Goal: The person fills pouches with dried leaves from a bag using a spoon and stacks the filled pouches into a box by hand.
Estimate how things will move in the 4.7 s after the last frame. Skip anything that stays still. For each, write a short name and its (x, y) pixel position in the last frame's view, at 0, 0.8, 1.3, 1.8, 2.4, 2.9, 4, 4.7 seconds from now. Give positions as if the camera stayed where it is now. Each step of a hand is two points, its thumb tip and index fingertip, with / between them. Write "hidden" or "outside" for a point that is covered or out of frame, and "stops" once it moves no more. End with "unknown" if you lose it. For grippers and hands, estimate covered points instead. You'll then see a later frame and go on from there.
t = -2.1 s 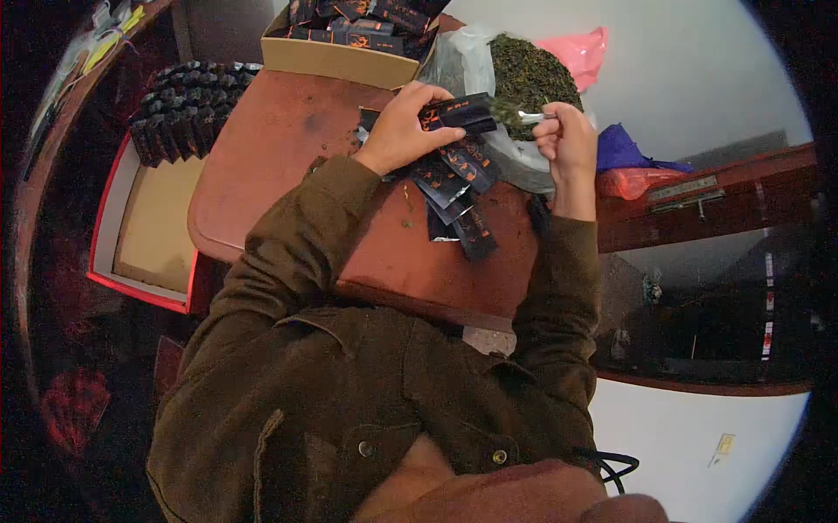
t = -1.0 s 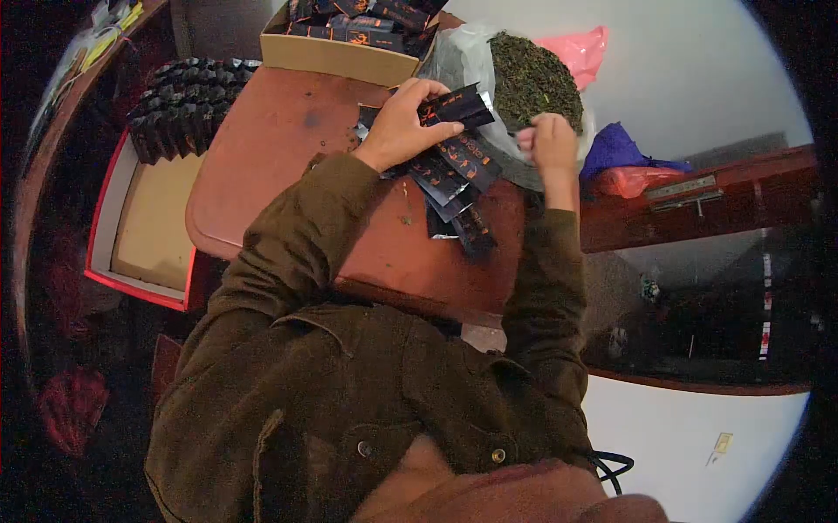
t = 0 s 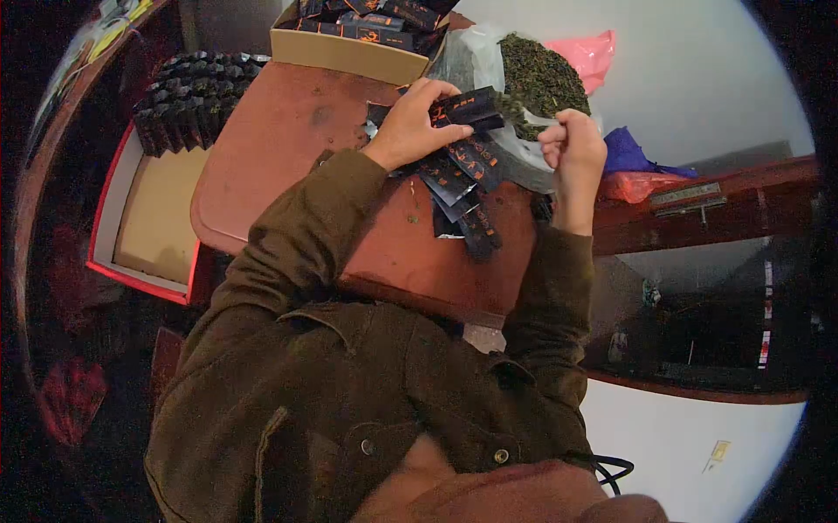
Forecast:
metal spoon: (532, 119) (569, 149) (566, 175) (560, 176) (552, 176) (554, 180) (547, 183) (549, 174)
black foil pouch with orange print: (466, 111) (448, 82) (288, 52) (131, 150) (141, 129) (141, 135) hidden hidden
black foil pouch with orange print: (474, 158) (474, 158) (474, 158) (474, 158) (474, 158) (474, 158) (454, 144) (456, 142)
left hand: (466, 132)/(455, 95) (452, 102)/(440, 70) (300, 73)/(279, 42) (142, 153)/(126, 155) (148, 124)/(131, 130) (152, 134)/(123, 143) (409, 106)/(422, 87) (457, 161)/(487, 130)
right hand: (571, 114)/(560, 112) (606, 174)/(591, 173) (586, 188)/(577, 198) (576, 192)/(577, 201) (571, 189)/(569, 196) (571, 192)/(573, 199) (564, 189)/(569, 187) (573, 186)/(567, 177)

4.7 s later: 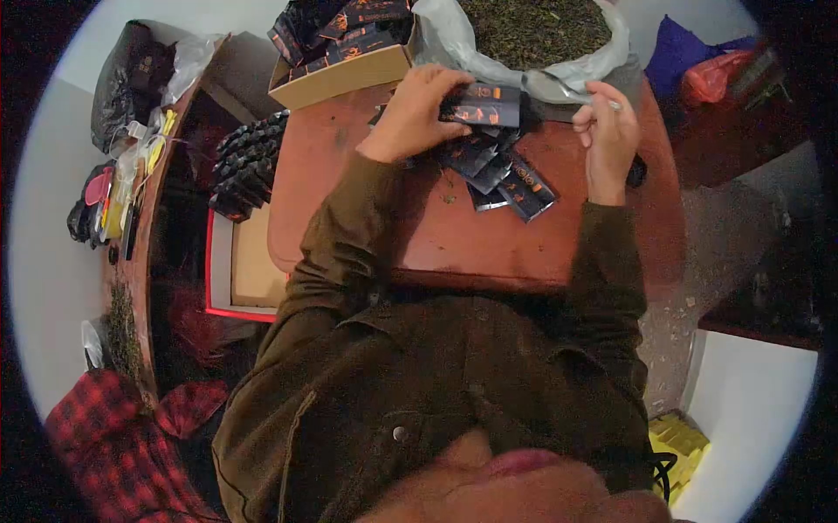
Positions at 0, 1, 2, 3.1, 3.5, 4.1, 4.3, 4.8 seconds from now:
metal spoon: (566, 93) (534, 110) (508, 113) (513, 107) (543, 97) (569, 89) (544, 90) (525, 98)
black foil pouch with orange print: (479, 105) (475, 110) (469, 106) (466, 116) (465, 107) (474, 100) (478, 99) (493, 105)
left hand: (461, 124)/(468, 80) (478, 135)/(466, 86) (465, 125)/(453, 85) (472, 130)/(464, 95) (467, 120)/(456, 89) (462, 118)/(446, 76) (464, 121)/(447, 77) (463, 126)/(455, 87)
right hand: (599, 94)/(590, 88) (574, 98)/(553, 96) (533, 124)/(515, 116) (554, 114)/(530, 109) (593, 108)/(571, 96) (615, 105)/(599, 93) (593, 102)/(576, 91) (553, 87)/(540, 87)

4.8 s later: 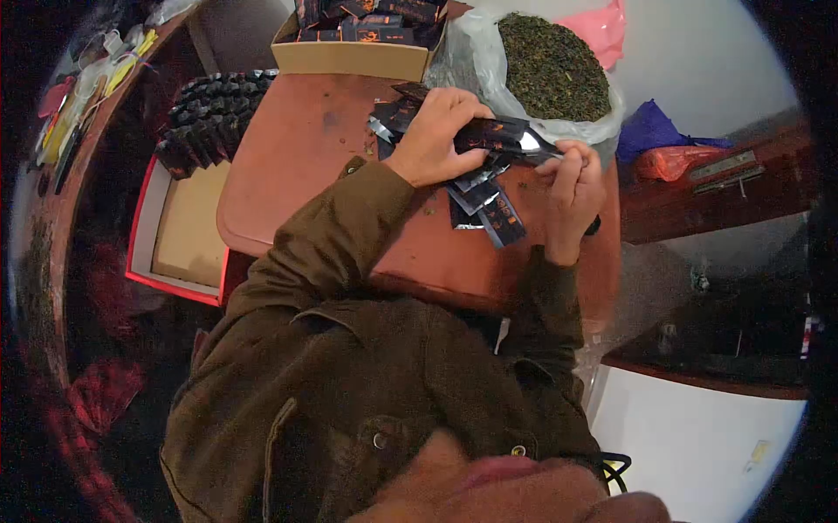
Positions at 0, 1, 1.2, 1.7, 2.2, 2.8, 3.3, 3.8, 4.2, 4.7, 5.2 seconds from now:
metal spoon: (545, 148) (564, 100) (564, 101) (566, 103) (541, 112) (588, 98) (542, 108) (556, 106) (566, 114) (514, 104) (564, 111)
black foil pouch with orange print: (492, 136) (480, 113) (476, 108) (476, 108) (479, 110) (479, 115) (479, 115) (477, 110) stops
left hand: (476, 150)/(487, 115) (472, 131)/(473, 91) (470, 126)/(467, 88) (471, 128)/(467, 90) (471, 130)/(468, 89) (475, 133)/(471, 97) (471, 134)/(470, 95) (472, 131)/(466, 91) stops
right hand: (574, 149)/(559, 143) (574, 97)/(574, 90) (564, 90)/(549, 91) (594, 97)/(581, 95) (568, 98)/(554, 97) (610, 91)/(604, 86) (561, 100)/(552, 99) (578, 98)/(568, 97) (597, 105)/(582, 102) (528, 102)/(522, 96) (587, 98)/(581, 97)

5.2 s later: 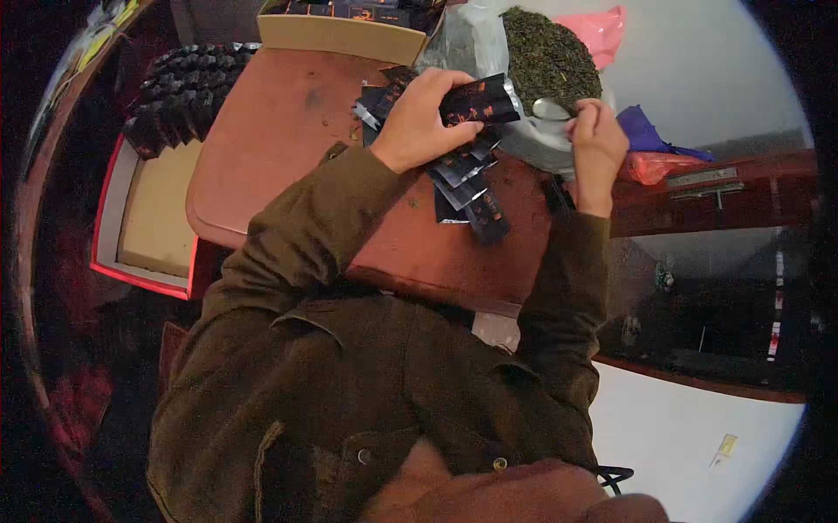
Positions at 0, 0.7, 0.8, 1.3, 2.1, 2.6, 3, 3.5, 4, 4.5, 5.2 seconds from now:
metal spoon: (563, 114) (556, 104) (563, 104) (539, 97) (554, 142) (560, 151) (551, 147) (548, 147) (543, 143) (544, 146) (552, 146)
black foil pouch with orange print: (479, 102) (479, 97) (478, 96) (477, 96) (484, 107) (278, 56) (181, 140) (209, 131) (209, 127) hidden hidden
left hand: (473, 125)/(467, 81) (476, 121)/(469, 76) (475, 121)/(469, 76) (474, 123)/(467, 77) (479, 141)/(479, 86) (292, 103)/(262, 44) (194, 139)/(175, 128) (219, 145)/(205, 125) (216, 139)/(207, 131) (204, 149)/(198, 136) (422, 94)/(441, 62)
right hand: (589, 105)/(582, 102) (584, 105)/(575, 102) (596, 106)/(585, 102) (569, 98)/(554, 93) (578, 154)/(571, 144) (579, 161)/(570, 147) (573, 161)/(565, 148) (568, 160)/(560, 147) (564, 156)/(557, 146) (570, 158)/(561, 149) (584, 164)/(572, 150)

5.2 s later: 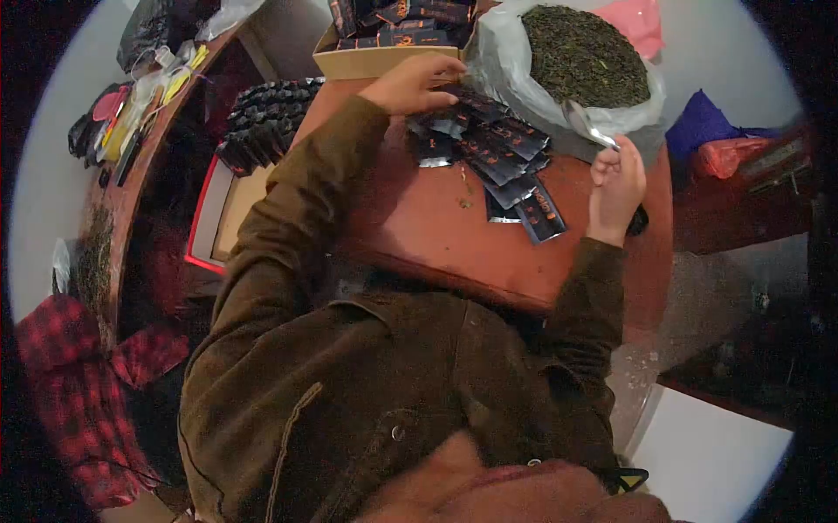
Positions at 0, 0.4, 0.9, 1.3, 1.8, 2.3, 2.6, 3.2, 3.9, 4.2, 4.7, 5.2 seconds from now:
metal spoon: (593, 132) (586, 131) (580, 131) (576, 129) (565, 128) (563, 138) (558, 139) (565, 130) (598, 123) (609, 108) (564, 91) (588, 98)
black foil pouch with orange print: (458, 97) (476, 99) (470, 83) (457, 76) (499, 112) (513, 129) (506, 124) (502, 119) (502, 118) (498, 112) stops
left hand: (454, 101)/(465, 69) (463, 119)/(480, 86) (459, 96)/(468, 76) (473, 97)/(451, 59) (495, 132)/(484, 86) (504, 150)/(504, 101) (493, 143)/(498, 100) (495, 138)/(496, 98) (495, 137)/(492, 99) (492, 132)/(487, 95) stops
right hand: (629, 146)/(616, 134) (622, 141)/(609, 132) (616, 140)/(603, 130) (617, 138)/(597, 128) (604, 139)/(585, 132) (592, 134)/(574, 130) (602, 137)/(583, 134) (603, 146)/(587, 131) (633, 140)/(620, 127) (639, 103)/(627, 105) (594, 80)/(583, 80) (625, 90)/(613, 90)

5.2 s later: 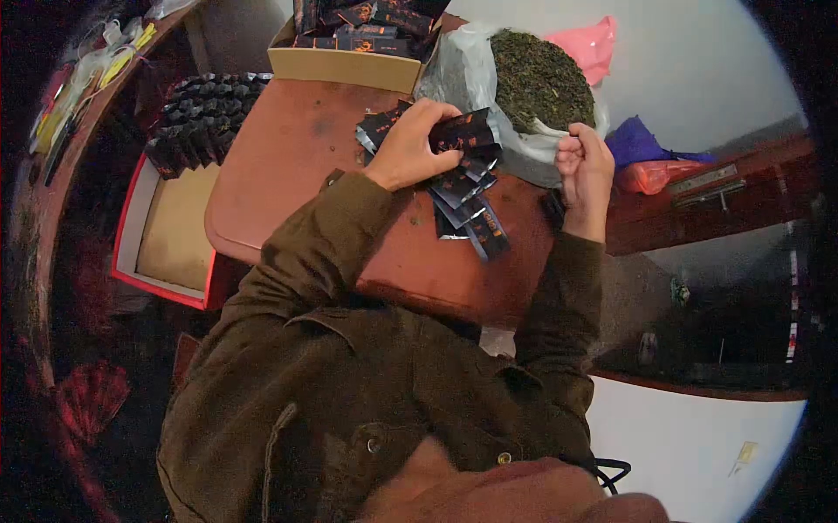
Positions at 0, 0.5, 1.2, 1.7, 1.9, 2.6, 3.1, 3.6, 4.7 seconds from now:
metal spoon: (546, 129) (535, 135) (523, 135) (545, 112) (525, 112) (554, 127) (528, 138) (535, 129) (525, 122)
right hand: (583, 127)/(571, 125) (572, 130)/(558, 133) (552, 137)/(540, 134) (556, 109)/(555, 106) (541, 107)/(531, 105) (584, 125)/(571, 122) (556, 130)/(544, 128) (568, 136)/(558, 132) (552, 114)/(538, 111)

